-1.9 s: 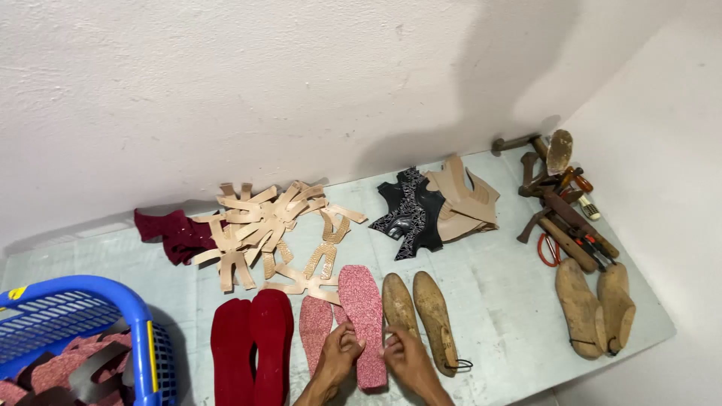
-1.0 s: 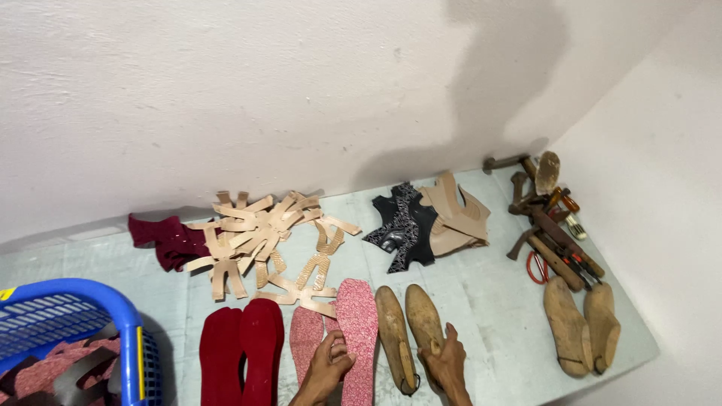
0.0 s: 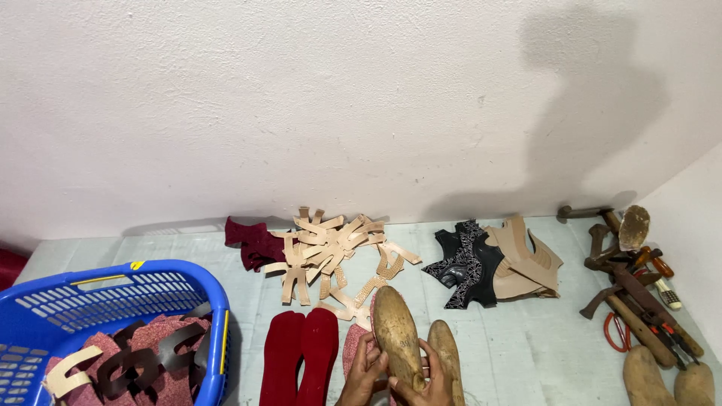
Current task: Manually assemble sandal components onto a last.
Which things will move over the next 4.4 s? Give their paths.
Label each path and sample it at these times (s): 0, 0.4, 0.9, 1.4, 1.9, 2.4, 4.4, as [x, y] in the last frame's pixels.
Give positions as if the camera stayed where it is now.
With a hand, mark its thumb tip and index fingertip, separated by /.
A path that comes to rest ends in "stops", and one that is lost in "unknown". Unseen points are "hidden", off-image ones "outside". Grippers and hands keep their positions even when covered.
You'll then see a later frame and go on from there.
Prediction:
pink speckled insole: [373, 321] [366, 315] [356, 306] [367, 302] [378, 324] [390, 348] hidden
wooden shoe last with cord loop: [397, 336] [392, 336] [384, 340] [350, 310] [333, 309] [335, 318] [353, 367]
left hand: [385, 353]/[379, 333] [401, 370]/[364, 328] [404, 379]/[373, 316] [361, 331]/[314, 285] [330, 319]/[289, 289] [303, 321]/[287, 301] [342, 390]/[332, 368]
right hand: [393, 380]/[417, 341] [398, 384]/[415, 340] [385, 382]/[411, 336] [404, 365]/[404, 352] [422, 370]/[417, 369] [401, 363]/[396, 367] [382, 296]/[388, 288]

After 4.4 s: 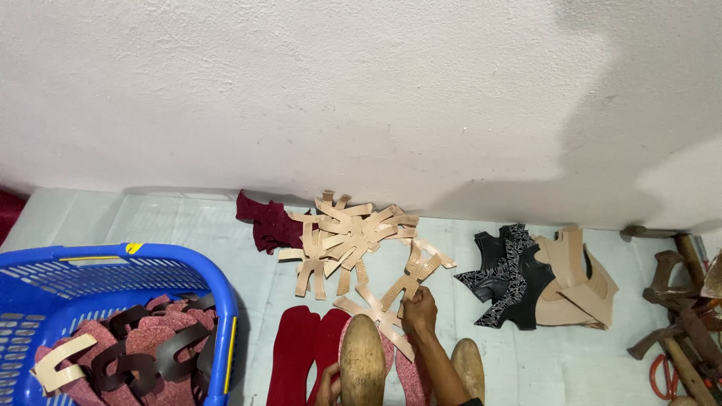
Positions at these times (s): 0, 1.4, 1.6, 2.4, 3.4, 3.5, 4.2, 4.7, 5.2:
wooden shoe last with cord loop: [362, 367] outside outside outside outside outside outside outside outside
beige textured H-shaped sandal strap: [411, 280] [392, 391] outside outside [400, 390] [402, 391] outside outside outside
right hand: [403, 299]/[411, 290] [413, 402]/[430, 372] outside/[438, 371] outside outside/[425, 388] outside/[427, 388] outside outside outside

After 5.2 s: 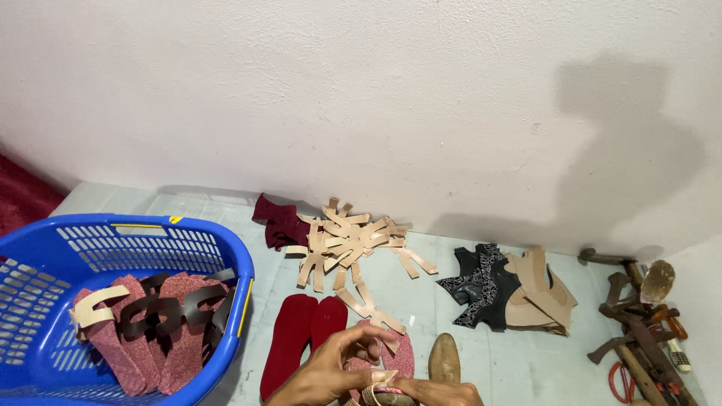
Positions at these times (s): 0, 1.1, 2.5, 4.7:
pink speckled insole: hidden [419, 331] [397, 361] hidden
wooden shoe last with cord loop: [390, 399] [401, 364] hidden [395, 395]
beige textured H-shaped sandal strap: [372, 387] [395, 377] [414, 393] [367, 387]
left hand: [386, 380]/[391, 346] [397, 377]/[391, 348] [381, 403]/[388, 402] unknown
right hand: [398, 398]/[396, 383] [405, 368]/[421, 333] [416, 403]/[405, 351] [426, 402]/[407, 362]

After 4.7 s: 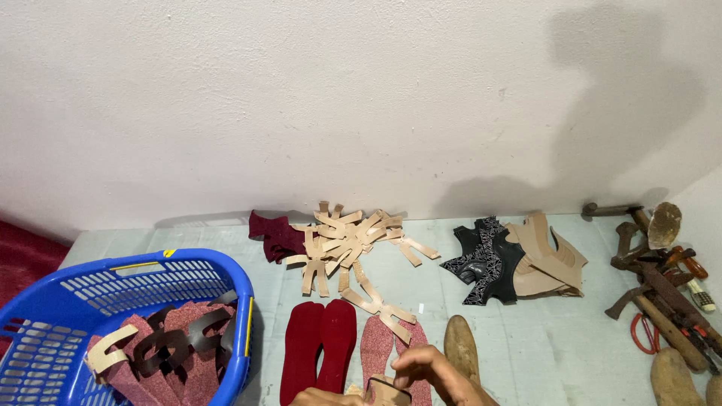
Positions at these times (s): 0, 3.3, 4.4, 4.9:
wooden shoe last with cord loop: [386, 395] [365, 332] [391, 397] outside
beige textured H-shaped sandal strap: [357, 392] [363, 399] outside outside
right hand: [414, 398]/[396, 358] [390, 365]/[431, 289] [436, 374]/[421, 343] [440, 399]/[441, 371]

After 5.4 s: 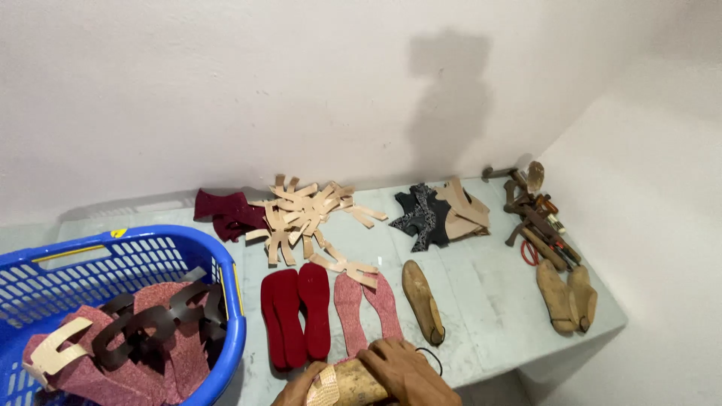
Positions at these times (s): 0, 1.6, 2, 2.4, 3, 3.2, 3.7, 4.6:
pink speckled insole: hidden hidden [423, 331] [431, 336] [381, 353] [340, 377] outside [171, 351]
wooden shoe last with cord loop: [359, 382] [450, 312] [461, 309] [449, 303] stops
beige textured H-shaped sandal strap: [324, 387] hidden [405, 333] [426, 321] [370, 329] [324, 353] outside [140, 306]
right hand: [372, 389]/[360, 355] [443, 320]/[459, 318] [464, 302]/[471, 299] [431, 318]/[411, 306] [376, 330]/[361, 315] [341, 360]/[328, 333] outside [180, 345]/[181, 297]

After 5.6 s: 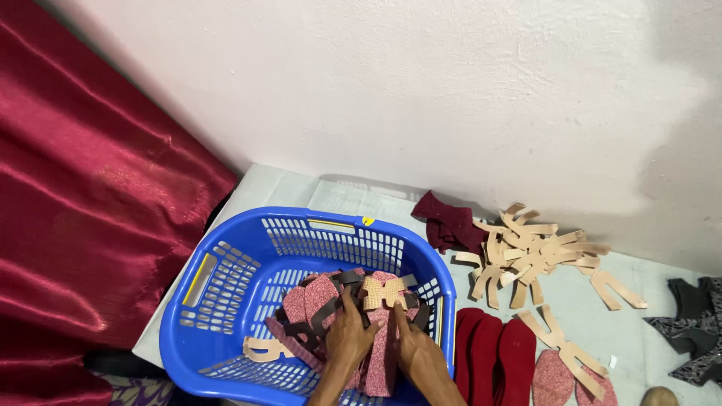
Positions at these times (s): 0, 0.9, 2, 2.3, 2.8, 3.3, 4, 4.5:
pink speckled insole: [551, 381] [551, 381] [531, 399] [533, 394] outside outside outside outside
left hand: [381, 319]/[341, 284] outside outside outside outside outside outside outside
right hand: [403, 341]/[402, 300] outside outside outside outside outside outside outside

